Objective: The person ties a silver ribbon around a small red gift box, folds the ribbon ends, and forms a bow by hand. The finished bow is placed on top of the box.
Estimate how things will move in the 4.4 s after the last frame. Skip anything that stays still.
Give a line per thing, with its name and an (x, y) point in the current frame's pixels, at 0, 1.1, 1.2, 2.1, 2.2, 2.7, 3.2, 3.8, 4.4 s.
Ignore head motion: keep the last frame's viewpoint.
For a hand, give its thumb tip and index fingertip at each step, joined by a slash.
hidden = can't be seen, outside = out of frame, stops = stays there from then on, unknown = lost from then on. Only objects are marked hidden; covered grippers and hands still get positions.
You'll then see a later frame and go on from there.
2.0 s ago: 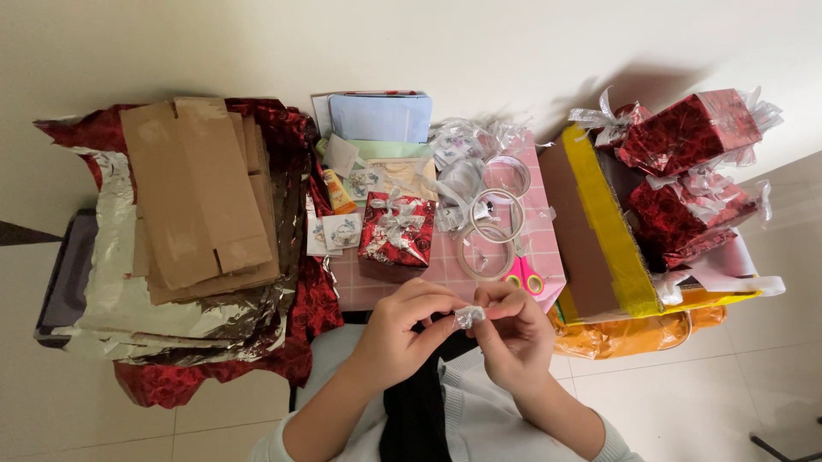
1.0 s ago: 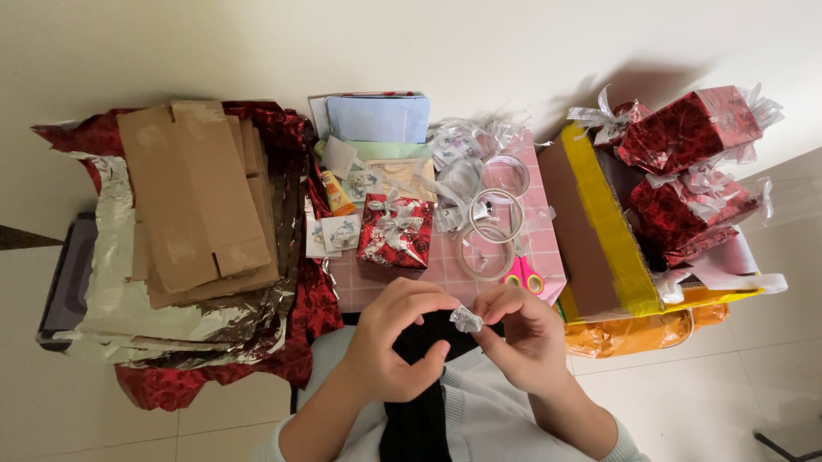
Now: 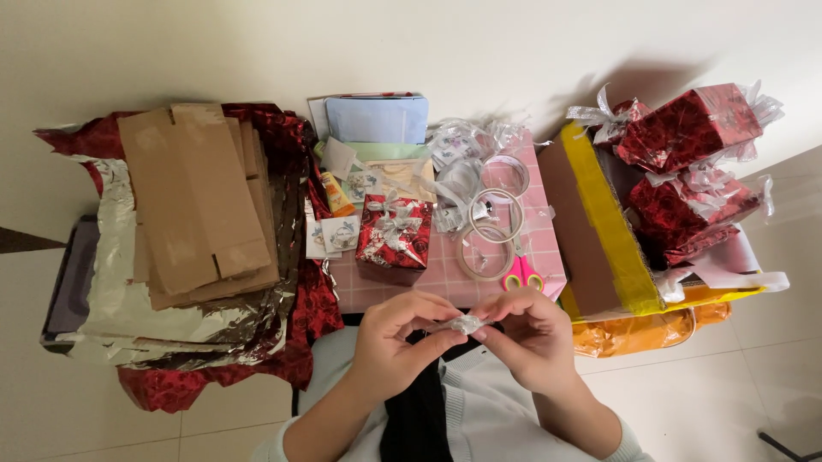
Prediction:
silver ribbon: (465, 325) (485, 310) (485, 301) (492, 306) (495, 305) (477, 308) (462, 322) (465, 329) (464, 310)
left hand: (463, 338)/(452, 318) (407, 301)/(433, 295) (402, 299)/(418, 292) (457, 326)/(464, 315) (443, 323)/(464, 302) (431, 321)/(432, 323) (420, 336)/(417, 338) (445, 354)/(442, 360) (425, 334)/(426, 339)
right hand: (478, 332)/(495, 320) (510, 311)/(514, 298) (519, 303)/(528, 289) (513, 299)/(541, 311) (516, 298)/(553, 308) (516, 297)/(542, 300) (511, 312)/(505, 301) (499, 296)/(486, 289) (505, 280)/(503, 297)

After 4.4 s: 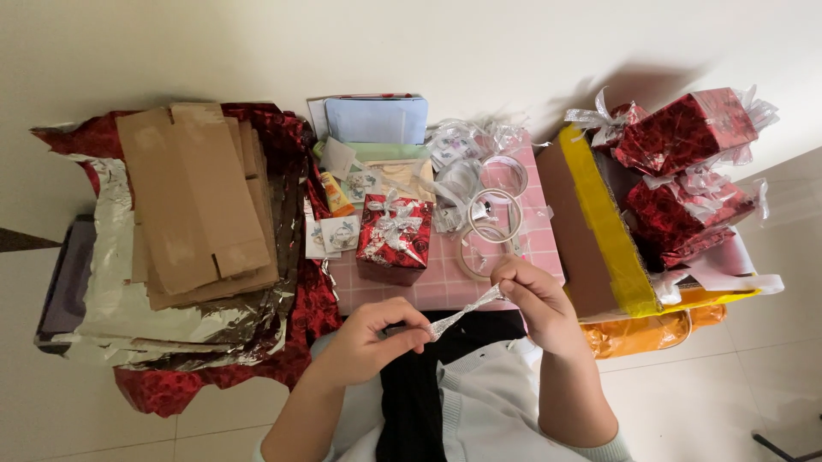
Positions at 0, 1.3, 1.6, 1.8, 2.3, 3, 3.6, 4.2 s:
silver ribbon: (465, 311) (463, 320) (459, 306) (451, 299) (452, 295) (460, 297) (465, 310) (462, 303)
left hand: (426, 335)/(428, 340) (439, 319)/(450, 317) (446, 318)/(450, 310) (438, 307)/(427, 299) (438, 301)/(428, 293) (448, 311)/(457, 298) (455, 312)/(459, 309) (450, 299)/(455, 293)
right hand: (506, 281)/(505, 297) (489, 327)/(474, 328) (470, 315)/(464, 306) (457, 312)/(462, 302) (457, 305)/(473, 301) (468, 306)/(461, 307) (465, 315)/(464, 293) (473, 300)/(470, 297)

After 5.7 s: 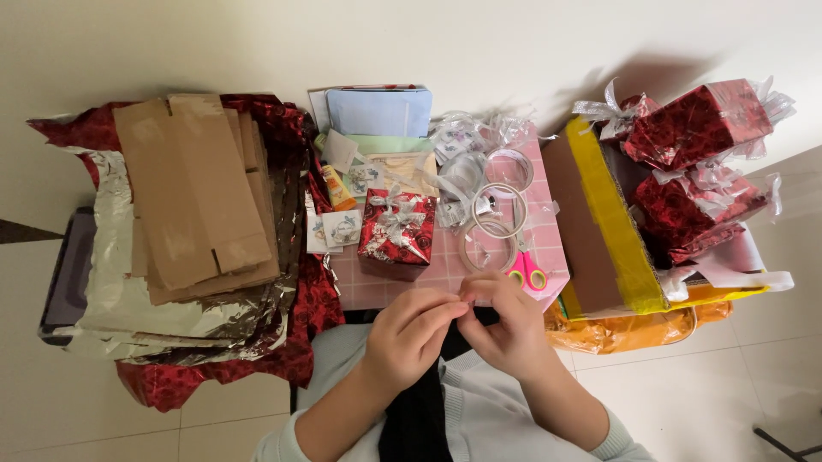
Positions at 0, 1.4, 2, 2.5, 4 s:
silver ribbon: (467, 305) (458, 334) (466, 333) (457, 308) (460, 327)
left hand: (448, 312)/(462, 303) (449, 349)/(463, 339) (452, 329)/(456, 332) (444, 315)/(450, 315) (444, 335)/(456, 328)
right hand: (463, 302)/(466, 301) (470, 345)/(481, 335) (466, 332)/(466, 329) (466, 305)/(461, 303) (488, 320)/(474, 323)

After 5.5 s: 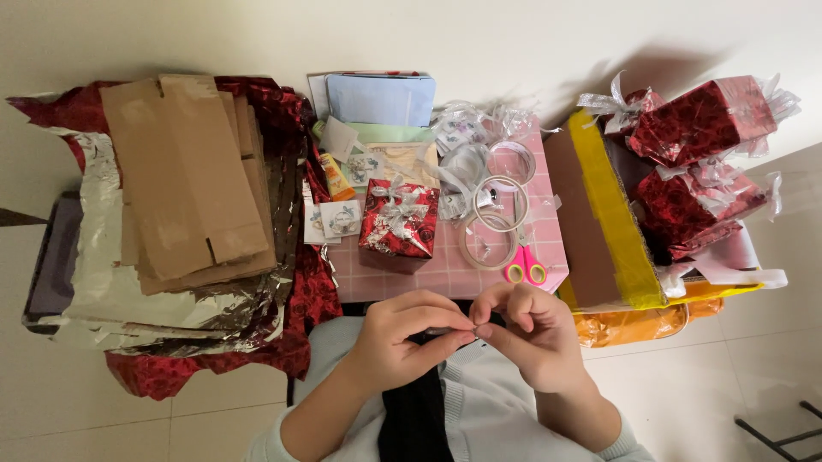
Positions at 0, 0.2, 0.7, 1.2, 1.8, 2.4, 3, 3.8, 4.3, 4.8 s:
silver ribbon: (455, 331) (445, 332) (442, 332) (445, 336) (448, 330) (452, 324) (452, 306) (447, 283) (449, 292) (450, 295)
left hand: (471, 336)/(469, 327) (468, 331)/(460, 324) (456, 333)/(448, 324) (466, 338)/(459, 331) (459, 339)/(450, 316) (459, 334)/(435, 309) (458, 322)/(424, 302) (436, 291)/(410, 273) (437, 291)/(430, 269) (442, 308)/(437, 270)
right hand: (479, 328)/(530, 332) (478, 325)/(523, 331) (485, 336)/(484, 316) (481, 332)/(524, 338) (490, 334)/(508, 327) (486, 321)/(505, 309) (479, 304)/(511, 299) (467, 297)/(458, 258) (450, 296)/(447, 278) (455, 303)/(464, 276)

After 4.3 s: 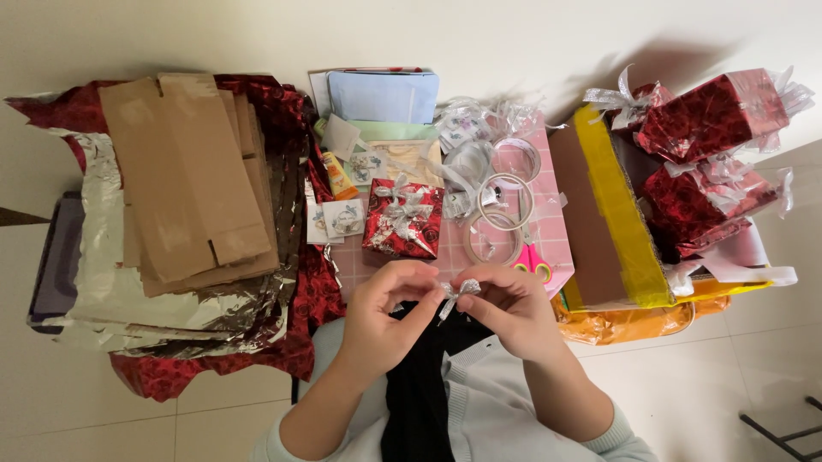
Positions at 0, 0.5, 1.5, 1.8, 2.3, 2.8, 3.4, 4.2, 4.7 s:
silver ribbon: (456, 294) (456, 297) (467, 294) (469, 289) (468, 281) (467, 279) (467, 296) stops
left hand: (443, 293)/(436, 270) (449, 311)/(443, 272) (459, 303)/(458, 303) (470, 302)/(463, 288) (461, 289)/(458, 286) (463, 295)/(464, 289) (466, 312)/(467, 312) (464, 309)/(464, 309) (459, 307)/(460, 308)
right hand: (456, 298)/(454, 279) (462, 305)/(470, 277) (472, 290)/(489, 285) (477, 286)/(491, 291) (477, 272)/(480, 276) (471, 291)/(478, 280) (476, 311)/(478, 304) (472, 311)/(476, 306) (472, 315)/(476, 299)

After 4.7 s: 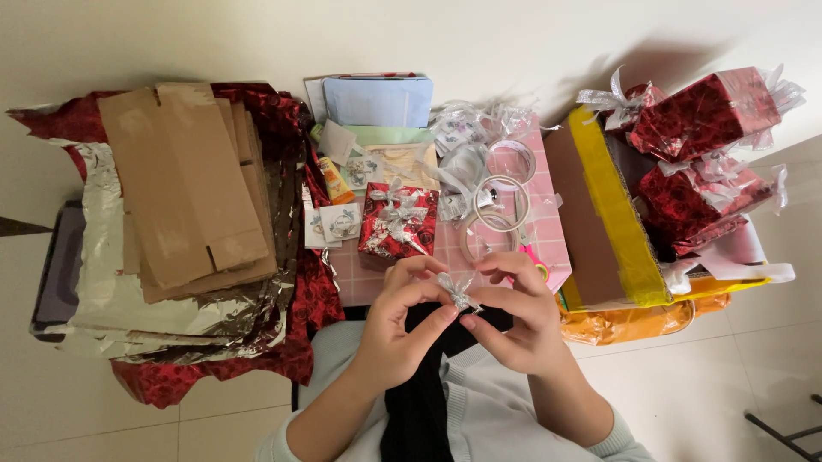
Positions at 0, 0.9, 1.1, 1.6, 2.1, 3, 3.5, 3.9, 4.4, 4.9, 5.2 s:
silver ribbon: (459, 294) (466, 316) (462, 313) (459, 320) (470, 294) (462, 300) (463, 303) (466, 299) (463, 315) (463, 310) (460, 306)
left hand: (452, 307)/(453, 308) (451, 315)/(454, 308) (443, 312)/(450, 301) (451, 306)/(459, 312) (445, 312)/(443, 287) (452, 300)/(447, 297) (451, 303)/(433, 315) (452, 308)/(424, 315) (450, 310)/(422, 320) (458, 311)/(426, 315) (455, 313)/(418, 320)
right hand: (466, 314)/(469, 299) (478, 332)/(475, 294) (475, 322)/(482, 301) (466, 342)/(480, 287) (469, 307)/(487, 278) (468, 295)/(470, 286) (468, 298)/(468, 294) (476, 291)/(477, 292) (473, 303)/(468, 302) (470, 303)/(478, 306) (470, 299)/(478, 307)

